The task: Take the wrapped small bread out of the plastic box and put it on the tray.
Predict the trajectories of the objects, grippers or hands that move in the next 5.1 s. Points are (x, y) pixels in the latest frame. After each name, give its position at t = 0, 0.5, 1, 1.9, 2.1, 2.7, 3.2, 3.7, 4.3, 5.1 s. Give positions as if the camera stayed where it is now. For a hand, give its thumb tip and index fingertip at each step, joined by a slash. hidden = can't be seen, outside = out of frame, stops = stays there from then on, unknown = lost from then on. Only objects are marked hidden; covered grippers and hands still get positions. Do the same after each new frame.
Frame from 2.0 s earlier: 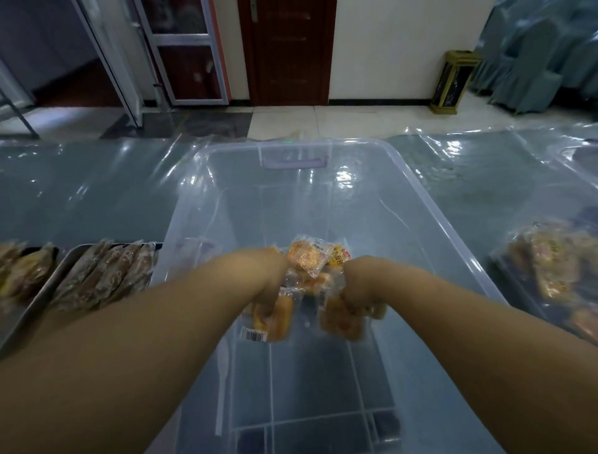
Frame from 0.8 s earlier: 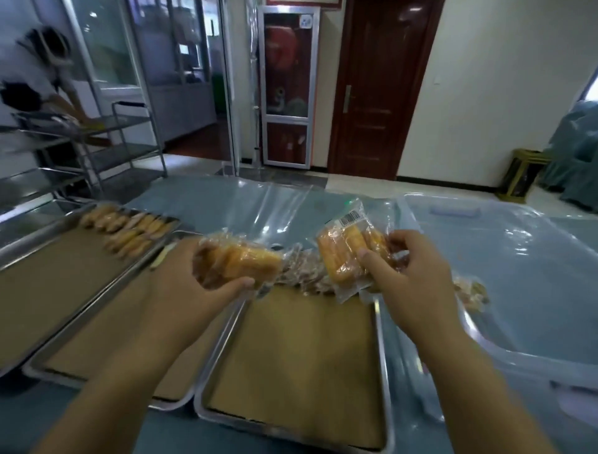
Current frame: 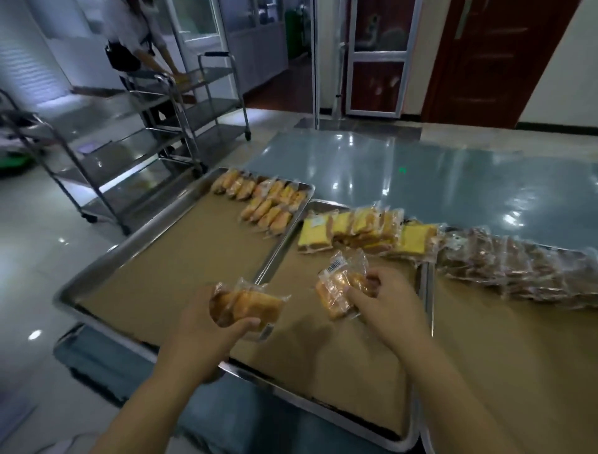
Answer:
wrapped small bread: (223, 307) (171, 260) (176, 211) (210, 199) (212, 195) (207, 200) (207, 200) (207, 200) hidden hidden
wrapped small bread: (245, 306) (183, 255) (182, 210) (221, 199) (221, 196) (218, 201) (218, 201) (218, 201) hidden hidden
wrapped small bread: (265, 308) (200, 255) (192, 214) (229, 204) (229, 204) (229, 204) (229, 204) (229, 204) hidden hidden
wrapped small bread: (333, 296) (258, 269) (203, 227) (239, 205) (239, 204) (237, 209) (237, 209) (237, 209) hidden hidden
wrapped small bread: (351, 286) (274, 261) (221, 226) (252, 201) (252, 200) (252, 207) (252, 207) (252, 207) hidden hidden
left hand: (260, 322)/(232, 293) (194, 266)/(178, 250) (185, 218)/(179, 200) (211, 217)/(211, 199) (213, 209)/(214, 195) (193, 208)/(196, 196) (231, 250)/(237, 233) (352, 340)/(359, 309) outside outside
right hand: (345, 287)/(356, 276) (261, 258)/(271, 251) (207, 214)/(212, 222) (224, 210)/(233, 199) (226, 204)/(234, 194) (228, 210)/(237, 209) (291, 276)/(312, 259) (470, 402)/(482, 362) outside outside

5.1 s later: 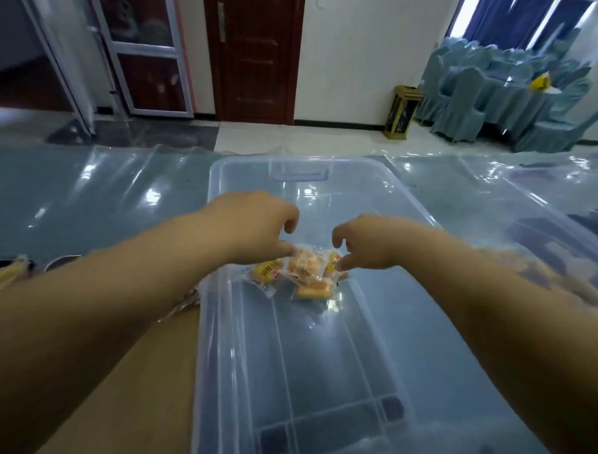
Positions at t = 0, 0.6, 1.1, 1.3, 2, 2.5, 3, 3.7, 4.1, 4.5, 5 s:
wrapped small bread: (305, 265) hidden hidden hidden (285, 269) (297, 236) (268, 168) hidden hidden outside outside
wrapped small bread: hidden hidden (305, 267) (305, 267) (309, 257) (318, 238) (336, 175) outside outside outside outside
wrapped small bread: (334, 266) (330, 258) (327, 260) (327, 260) hidden hidden (355, 163) outside outside outside outside
wrapped small bread: (314, 291) (314, 291) (314, 291) (314, 291) (309, 294) (326, 269) (358, 221) outside outside outside outside
left hand: (300, 249)/(292, 230) (312, 260)/(302, 257) (275, 262)/(265, 243) (278, 273)/(267, 248) (287, 274)/(271, 257) (298, 252)/(294, 244) (297, 185)/(264, 162) unknown
right hand: (334, 266)/(334, 241) (340, 266)/(341, 254) (336, 270)/(341, 261) (334, 267)/(339, 262) (308, 253)/(328, 239) (324, 236)/(323, 221) (343, 163)/(360, 131) outside outside outside outside

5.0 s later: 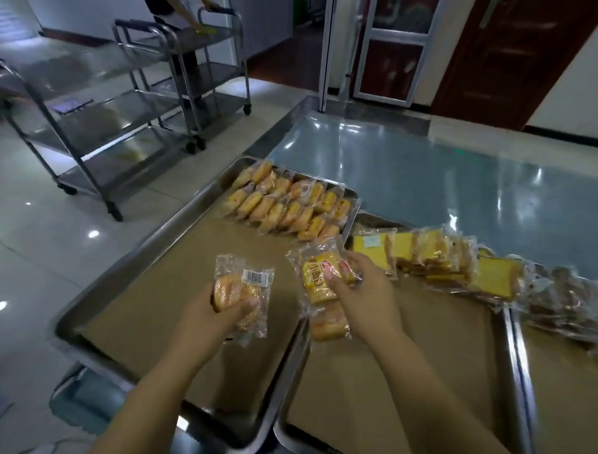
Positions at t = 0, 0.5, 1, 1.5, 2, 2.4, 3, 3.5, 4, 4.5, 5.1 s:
wrapped small bread: hidden hidden hidden (218, 287) (201, 295) (201, 314) (197, 314) (189, 325) (187, 360) stops
wrapped small bread: (237, 295) (220, 261) (228, 261) (244, 275) (268, 298) (242, 333) (241, 342) (242, 355) (231, 392) stops
wrapped small bread: (319, 277) (287, 260) (271, 259) stops
wrapped small bread: (344, 271) (309, 256) (301, 251) stops
wrapped small bread: (329, 323) (290, 295) (282, 294) (286, 293) (290, 292) stops
left hand: (256, 303)/(244, 289) (224, 265)/(221, 255) (222, 248)/(228, 256) (209, 255)/(218, 271) (184, 279)/(191, 269) (179, 308)/(180, 281) (179, 327)/(196, 303) (173, 335)/(183, 315) (177, 376)/(189, 349) (200, 321)/(209, 312) (254, 273)/(272, 260)
right hand: (327, 273)/(344, 246) (287, 251)/(303, 229) (276, 249)/(300, 232) (252, 282)/(249, 282) (270, 303)/(259, 294) (244, 345)/(235, 343) (217, 351)/(240, 324) (224, 357)/(248, 333) (237, 405)/(217, 373) (253, 335)/(255, 324) (296, 294)/(299, 271)

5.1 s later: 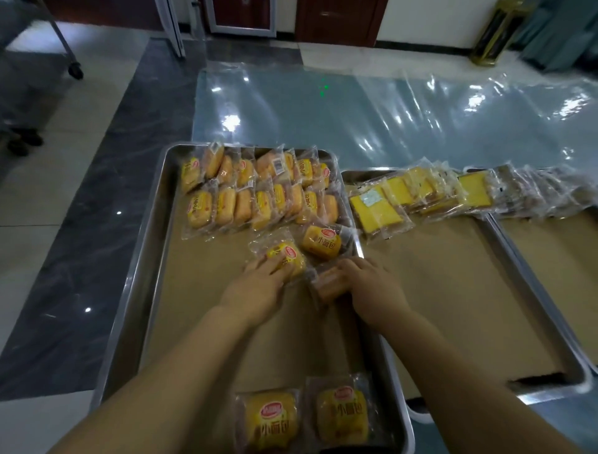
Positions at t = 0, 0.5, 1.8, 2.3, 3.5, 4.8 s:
wrapped small bread: (285, 258) (246, 285) (201, 415) (194, 426) stops
wrapped small bread: (321, 241) (321, 241) (321, 241) (321, 241) (283, 267) (265, 347)
wrapped small bread: (332, 282) (315, 308) (327, 341) (336, 345) stops
wrapped small bread: (199, 208) (199, 208) (199, 208) (199, 208) (193, 248) (201, 348)
left hand: (283, 283)/(291, 260) (247, 296)/(248, 285) (209, 439)/(207, 403) (221, 360)/(222, 337) (199, 270)/(197, 247) (215, 362)/(212, 319)
right hand: (346, 284)/(334, 259) (328, 288)/(328, 304) (331, 347)/(334, 328) (327, 300)/(333, 282) (275, 278)/(282, 245) (248, 358)/(253, 319)

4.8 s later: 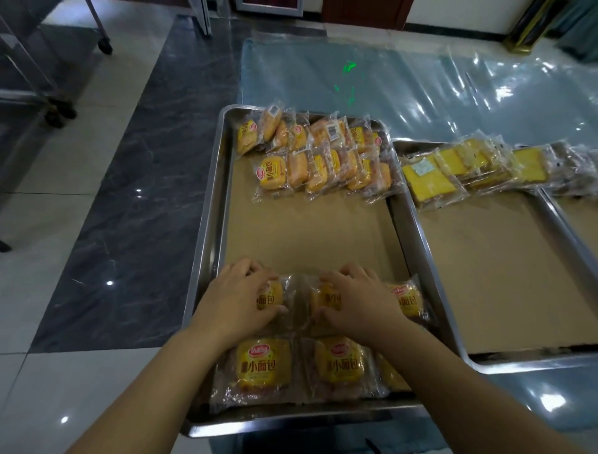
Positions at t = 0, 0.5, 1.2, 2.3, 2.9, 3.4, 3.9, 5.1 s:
wrapped small bread: (267, 295) (259, 304) stops
wrapped small bread: (272, 172) (273, 170) (261, 201) (266, 227) (268, 238) (267, 251) (266, 257) (266, 257)
wrapped small bread: (298, 169) (298, 169) (301, 171) (324, 231) (320, 234) (318, 258) (327, 256) (327, 256)
wrapped small bread: (318, 173) (318, 173) (318, 173) (318, 173) (318, 173) (318, 173) (307, 172) (277, 203)
wrapped small bread: (335, 163) (335, 163) (335, 163) (335, 163) (335, 163) (335, 163) (332, 164) (370, 232)
left hand: (289, 303)/(282, 267) (279, 186)/(277, 164) (268, 213)/(262, 193) (269, 235)/(270, 208) (276, 244)/(272, 221) (277, 250)/(274, 233) (312, 183)/(304, 163) (271, 217)/(278, 193)
right hand: (318, 304)/(318, 271) (311, 178)/(320, 165) (318, 180)/(316, 178) (334, 231)/(320, 219) (318, 235)/(309, 220) (315, 247)/(308, 237) (341, 167)/(349, 161) (358, 240)/(378, 248)

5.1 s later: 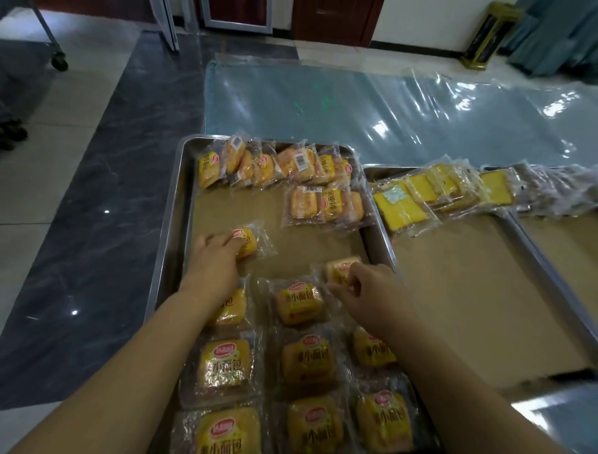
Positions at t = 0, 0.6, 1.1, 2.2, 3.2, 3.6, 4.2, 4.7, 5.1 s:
wrapped small bread: (243, 242) (231, 253) hidden (208, 254) (208, 254) (208, 254) (208, 254) (208, 254) hidden
wrapped small bread: (343, 272) (348, 292) (357, 294) stops
wrapped small bread: (305, 203) (305, 203) (305, 203) (297, 195) (297, 232) (290, 238) (297, 259) stops
wrapped small bread: (332, 203) (332, 203) (332, 203) (334, 206) (341, 248) (339, 251) (344, 254) (351, 258) (351, 258)
wrapped small bread: (354, 207) (354, 207) (354, 207) (354, 207) (354, 207) (354, 207) (354, 207) (352, 207) (330, 206)
left hand: (236, 260)/(244, 232) (236, 263)/(232, 239) (255, 239)/(251, 223) (271, 201)/(275, 190) (286, 238)/(291, 218) (292, 255)/(283, 229) (308, 284)/(304, 253) (295, 247)/(292, 230) (259, 243)/(246, 228)
right hand: (330, 284)/(352, 290) (333, 304)/(346, 275) (339, 240)/(350, 221) (347, 211)/(340, 198) (342, 257)/(343, 242) (335, 259)/(346, 244) (336, 267)/(342, 246) (360, 207)/(379, 199) (341, 205)/(336, 206)

